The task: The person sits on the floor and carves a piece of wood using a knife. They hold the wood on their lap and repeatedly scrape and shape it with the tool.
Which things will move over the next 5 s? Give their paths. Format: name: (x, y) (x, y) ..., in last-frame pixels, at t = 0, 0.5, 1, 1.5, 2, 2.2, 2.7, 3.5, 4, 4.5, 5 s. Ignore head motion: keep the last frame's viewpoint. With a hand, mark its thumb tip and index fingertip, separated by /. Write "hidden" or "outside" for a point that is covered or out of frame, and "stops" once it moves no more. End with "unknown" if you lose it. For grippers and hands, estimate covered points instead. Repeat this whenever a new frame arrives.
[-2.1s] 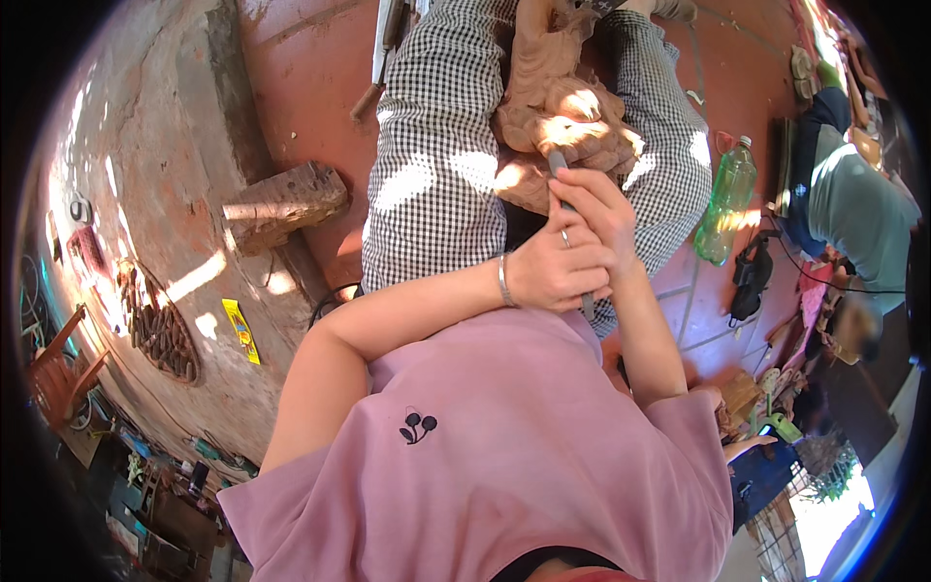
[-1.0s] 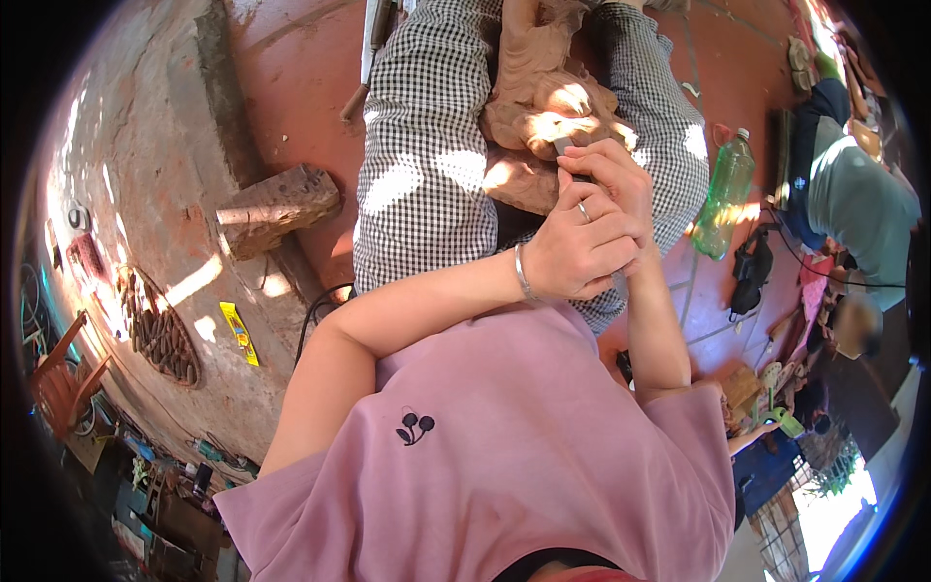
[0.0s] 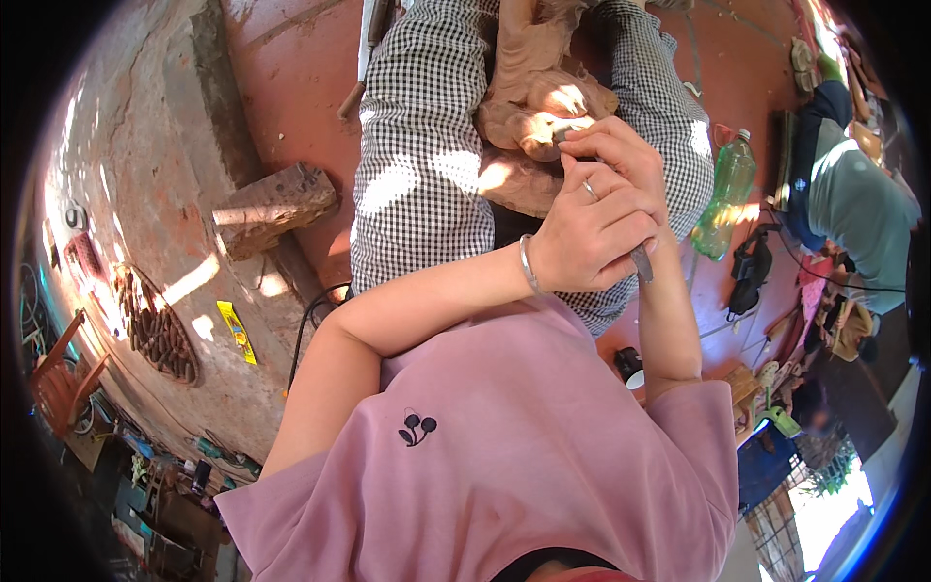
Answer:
dark round-tipped carving blade: (605, 205) (600, 216) (590, 213) (581, 217) (589, 216) (591, 211) (601, 204) (628, 204) (580, 210) stops
left hand: (640, 250)/(644, 241) (633, 256)/(636, 246) (627, 253)/(626, 247) (615, 256)/(611, 251) (620, 252)/(623, 247) (623, 249)/(627, 243) (617, 261)/(645, 240) (562, 191)/(570, 140) (550, 178)/(546, 137) (552, 178)/(552, 133) (556, 183)/(559, 140)
right hand: (570, 166)/(571, 146) (567, 172)/(567, 152) (559, 168)/(561, 146) (557, 177)/(554, 149) (567, 174)/(562, 148) (562, 166)/(562, 143) (584, 158)/(584, 146) (584, 154)/(586, 150) (546, 157)/(555, 152) (549, 154)/(559, 147) (552, 163)/(560, 155)

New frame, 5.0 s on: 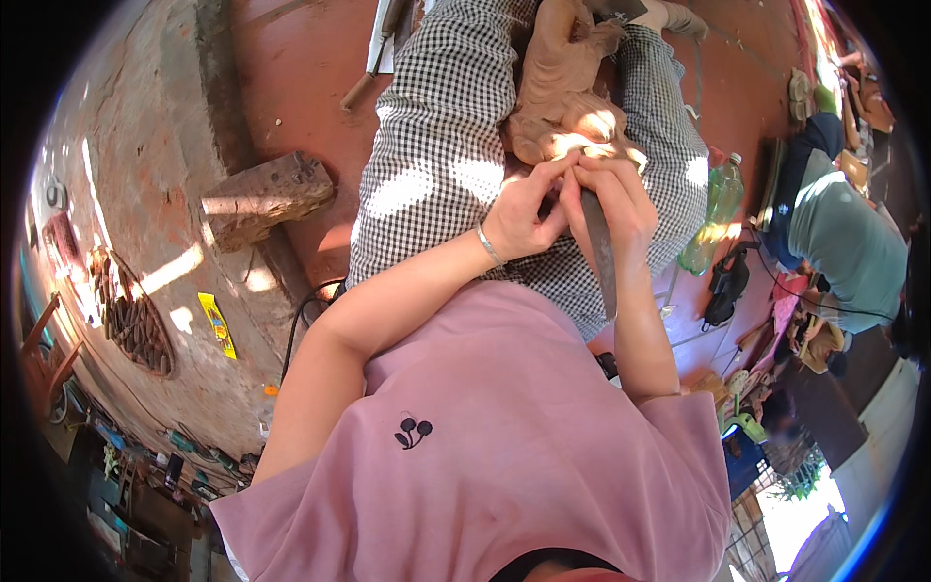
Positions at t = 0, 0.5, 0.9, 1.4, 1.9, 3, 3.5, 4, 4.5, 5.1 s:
dark round-tipped carving blade: (598, 236) (605, 242) (607, 239) (610, 241) (621, 239) (521, 226) (518, 219) (537, 233) (548, 241) (525, 228)
left hand: (569, 199)/(579, 160) (567, 201)/(579, 162) (567, 202)/(579, 161) (566, 199)/(584, 160) (565, 201)/(582, 163) (548, 210)/(556, 211) (546, 207)/(558, 207) (566, 222)/(575, 200) (564, 235)/(575, 209) (547, 216)/(566, 194)
right hand: (572, 182)/(583, 176) (576, 181)/(585, 179) (573, 178)/(584, 174) (577, 181)/(589, 179) (582, 179)/(594, 176) (558, 192)/(559, 153) (546, 193)/(555, 157) (561, 195)/(560, 159) (570, 200)/(565, 166) (554, 186)/(554, 153)

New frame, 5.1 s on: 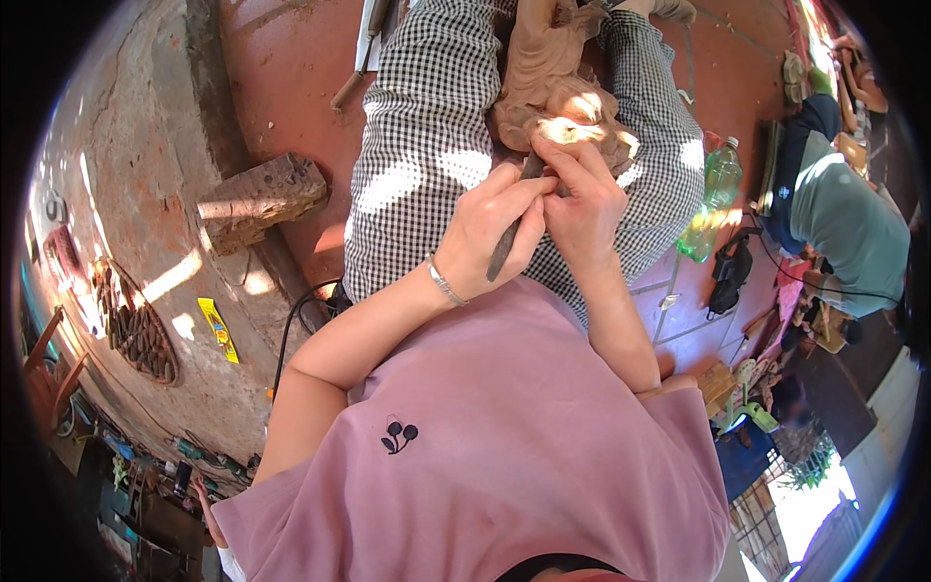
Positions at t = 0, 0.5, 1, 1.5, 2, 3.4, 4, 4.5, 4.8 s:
dark round-tipped carving blade: (515, 215) (521, 204) (558, 211) (628, 199) (635, 180) (640, 179) (636, 177) (675, 185) (661, 213)
left hand: (536, 201)/(555, 178) (539, 193)/(556, 175) (568, 244)/(573, 185) (546, 223)/(572, 197) (561, 223)/(575, 199) (560, 223)/(575, 202) (552, 222)/(579, 199) stops
right hand: (544, 173)/(541, 139) (544, 166)/(544, 131) (555, 171)/(559, 144) (579, 148)/(592, 134) (580, 130)/(594, 126) (585, 131)/(597, 133) (584, 126)/(596, 123) (621, 134)/(617, 135) (617, 158)/(621, 153)

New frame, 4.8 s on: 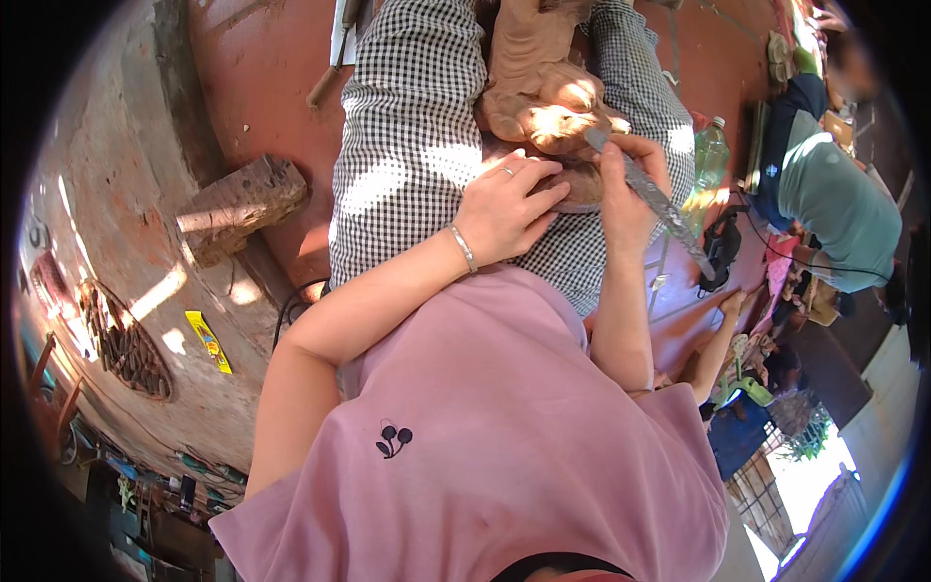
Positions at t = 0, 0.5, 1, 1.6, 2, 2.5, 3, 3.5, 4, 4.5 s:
dark round-tipped carving blade: (655, 199) (623, 196) (640, 184) (627, 189) (629, 189) (630, 183) (610, 204) (592, 215) (623, 212) (631, 204)
left hand: (546, 211)/(566, 183) (551, 192)/(573, 128) (544, 188)/(577, 145) (540, 190)/(559, 139) (539, 187)/(559, 136) (542, 185)/(565, 136) (536, 186)/(548, 137) (536, 184)/(550, 137) (545, 191)/(573, 143) (551, 201)/(576, 145)
right hand: (608, 144)/(611, 139) (575, 142)/(582, 136) (587, 143)/(590, 133) (575, 144)/(581, 130) (575, 145)/(581, 135) (570, 138)/(579, 130) (558, 145)/(572, 147) (557, 145)/(567, 143) (580, 149)/(589, 143) (583, 146)/(589, 140)

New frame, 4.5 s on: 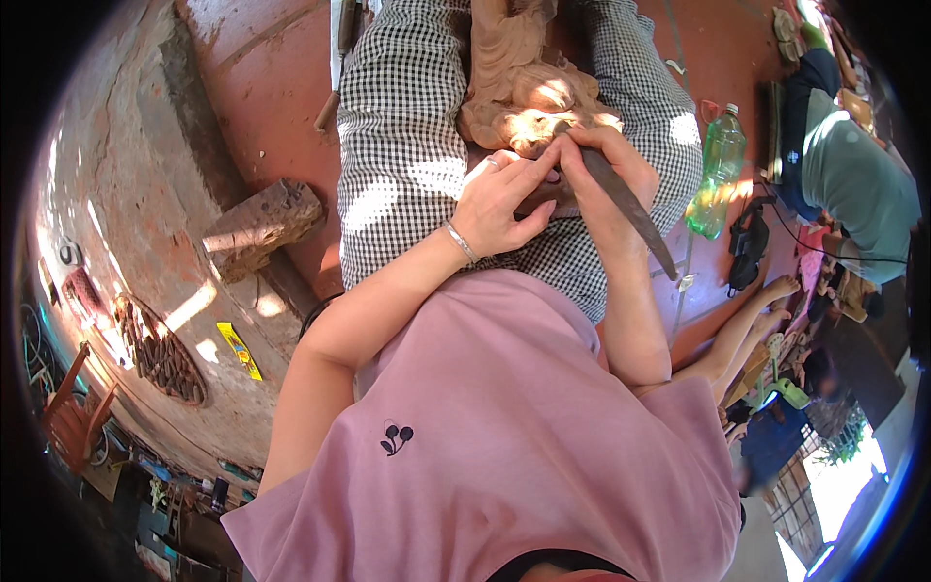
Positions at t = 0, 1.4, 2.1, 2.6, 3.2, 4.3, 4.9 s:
dark round-tipped carving blade: (626, 201) (624, 208) (642, 217) (483, 87) (363, 28) (362, 14) (362, 14)
long pointed steel carving knife: hidden hidden hidden (351, 26) (351, 26) (344, 16) (572, 187)
left hand: (548, 205)/(564, 145) (536, 188)/(558, 141) (542, 191)/(568, 155) (396, 54)/(391, 50) (363, 55)/(359, 52) (343, 37)/(342, 36) (559, 190)/(569, 182)
right hand: (569, 146)/(575, 139) (570, 160)/(584, 144) (591, 165)/(599, 170) (558, 123)/(560, 105) (558, 122)/(556, 123) (553, 121)/(555, 124) (582, 193)/(586, 142)

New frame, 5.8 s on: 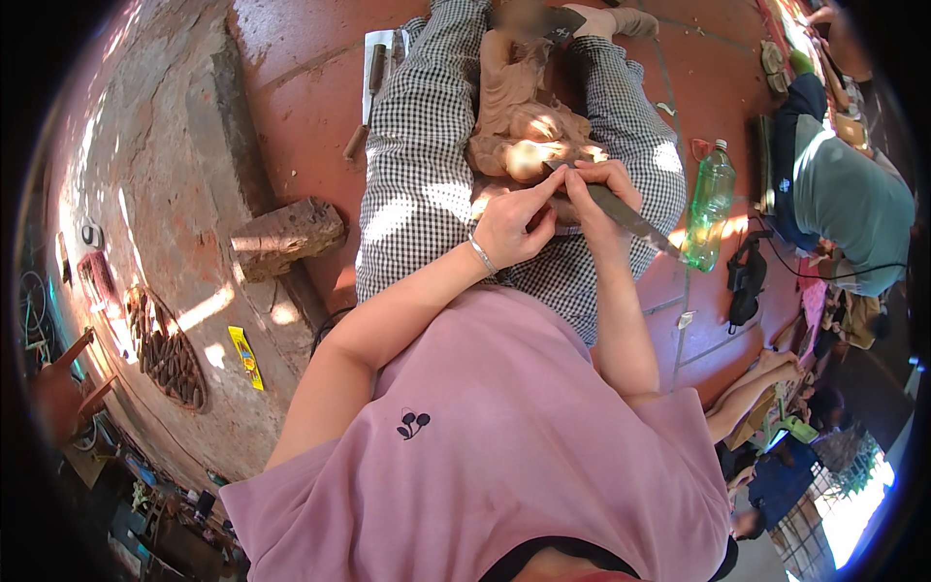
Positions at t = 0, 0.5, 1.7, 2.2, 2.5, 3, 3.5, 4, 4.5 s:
long pointed steel carving knife: (620, 212) (620, 215) (642, 158) (641, 136) (643, 138) (636, 184) (640, 202) (629, 198) (624, 189)
left hand: (550, 216)/(563, 165) (549, 217)/(560, 162) (560, 228)/(563, 219) (557, 227)/(567, 219) (559, 228)/(569, 220) (556, 216)/(568, 166) (555, 217)/(577, 174) (556, 214)/(581, 168) (558, 220)/(575, 166)
right hand: (568, 176)/(574, 175) (567, 173)/(574, 174) (576, 146)/(579, 147) (570, 143)/(577, 151) (572, 143)/(577, 146) (577, 156)/(583, 150) (595, 173)/(589, 172) (590, 170)/(583, 165) (584, 164)/(592, 148)

